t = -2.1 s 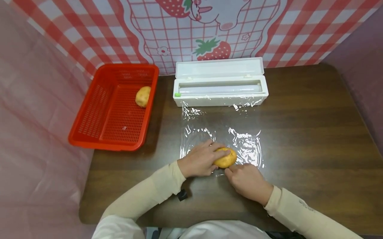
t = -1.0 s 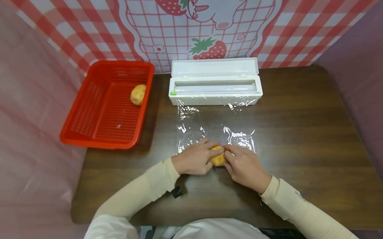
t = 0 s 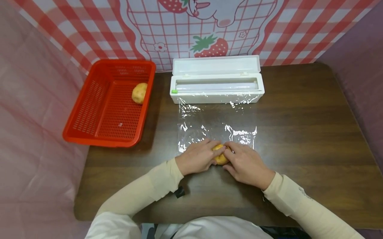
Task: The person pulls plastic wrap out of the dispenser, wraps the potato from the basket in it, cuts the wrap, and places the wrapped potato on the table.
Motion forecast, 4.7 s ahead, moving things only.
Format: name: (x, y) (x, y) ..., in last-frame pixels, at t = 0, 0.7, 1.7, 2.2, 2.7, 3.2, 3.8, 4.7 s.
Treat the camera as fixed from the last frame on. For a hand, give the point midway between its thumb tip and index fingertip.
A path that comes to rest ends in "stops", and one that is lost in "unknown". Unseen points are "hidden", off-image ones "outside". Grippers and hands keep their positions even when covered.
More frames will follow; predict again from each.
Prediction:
yellow potato: (220, 154) (219, 152) (217, 146) (216, 145) (215, 144) (219, 140) (222, 136) (218, 133)
clear plastic wrap sheet: (217, 129) (217, 128) (217, 126) (218, 126) (217, 124) (217, 123) (218, 121) (217, 119)
left hand: (225, 155) (226, 153) (224, 143) (222, 141) (217, 134) (222, 144) (223, 137) (222, 131)
right hand: (225, 158) (228, 158) (227, 153) (222, 148) (222, 142) (223, 138) (226, 131) (223, 133)

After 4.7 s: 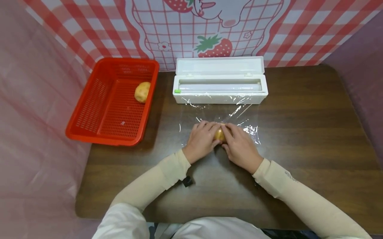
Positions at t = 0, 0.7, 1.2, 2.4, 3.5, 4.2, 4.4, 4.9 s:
yellow potato: (220, 134) (219, 130) (221, 129) (222, 122) (217, 120) (218, 124) stops
left hand: (224, 132) (223, 127) (223, 130) (223, 122) (212, 110) (188, 95) (188, 95) (186, 97)
right hand: (225, 134) (222, 129) (224, 128) (225, 120) (225, 116) (190, 97) (190, 96) (195, 95)

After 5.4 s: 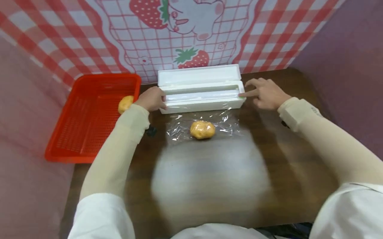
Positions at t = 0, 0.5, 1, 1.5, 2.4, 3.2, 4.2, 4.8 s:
left hand: (169, 107) (170, 107) (170, 106) (170, 100) (204, 129) (205, 129) (203, 131) (202, 129)
right hand: (249, 97) (223, 108) (202, 132) (203, 130) (205, 126) (205, 127) (203, 128) (209, 129)

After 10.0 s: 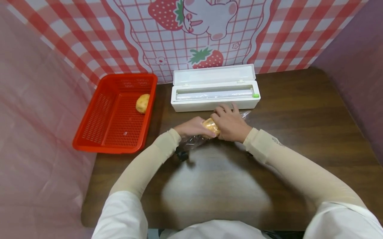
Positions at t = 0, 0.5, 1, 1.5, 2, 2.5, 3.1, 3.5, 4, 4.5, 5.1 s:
yellow potato: (212, 127) (210, 129) (213, 125) (215, 123) (216, 121) (219, 122) (220, 122) (223, 129) (224, 127) (222, 120) (212, 128)
clear plastic wrap sheet: (211, 127) (209, 130) (210, 131) (211, 131) (214, 129) (218, 129) (220, 128) (223, 132) (224, 127) (222, 121) (211, 127)
left hand: (217, 134) (216, 133) (219, 130) (221, 126) (224, 124) (226, 126) (231, 134) (233, 150) (226, 138) (227, 137) (211, 113)
right hand: (219, 127) (216, 125) (217, 123) (218, 121) (218, 114) (217, 110) (220, 107) (218, 114) (222, 112) (223, 109) (215, 135)

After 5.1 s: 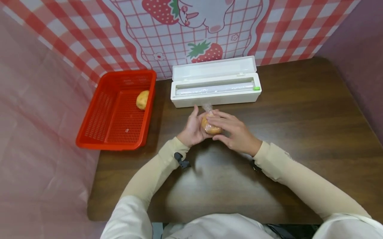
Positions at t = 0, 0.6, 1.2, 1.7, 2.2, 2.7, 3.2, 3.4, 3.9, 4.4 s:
yellow potato: (211, 123) (211, 124) (209, 128) (211, 129) (213, 128) (213, 128) (221, 125) (236, 115) (264, 95) (275, 86)
clear plastic wrap sheet: (211, 122) (211, 123) (210, 127) (211, 129) (213, 128) (213, 128) (222, 124) (237, 115) (265, 95) (275, 85)
left hand: (211, 108) (213, 104) (217, 107) (221, 113) (222, 115) (221, 121) (222, 115) (221, 117) (220, 123) (219, 127)
right hand: (214, 130) (223, 122) (215, 129) (216, 130) (218, 129) (217, 130) (227, 126) (242, 118) (270, 99) (282, 87)

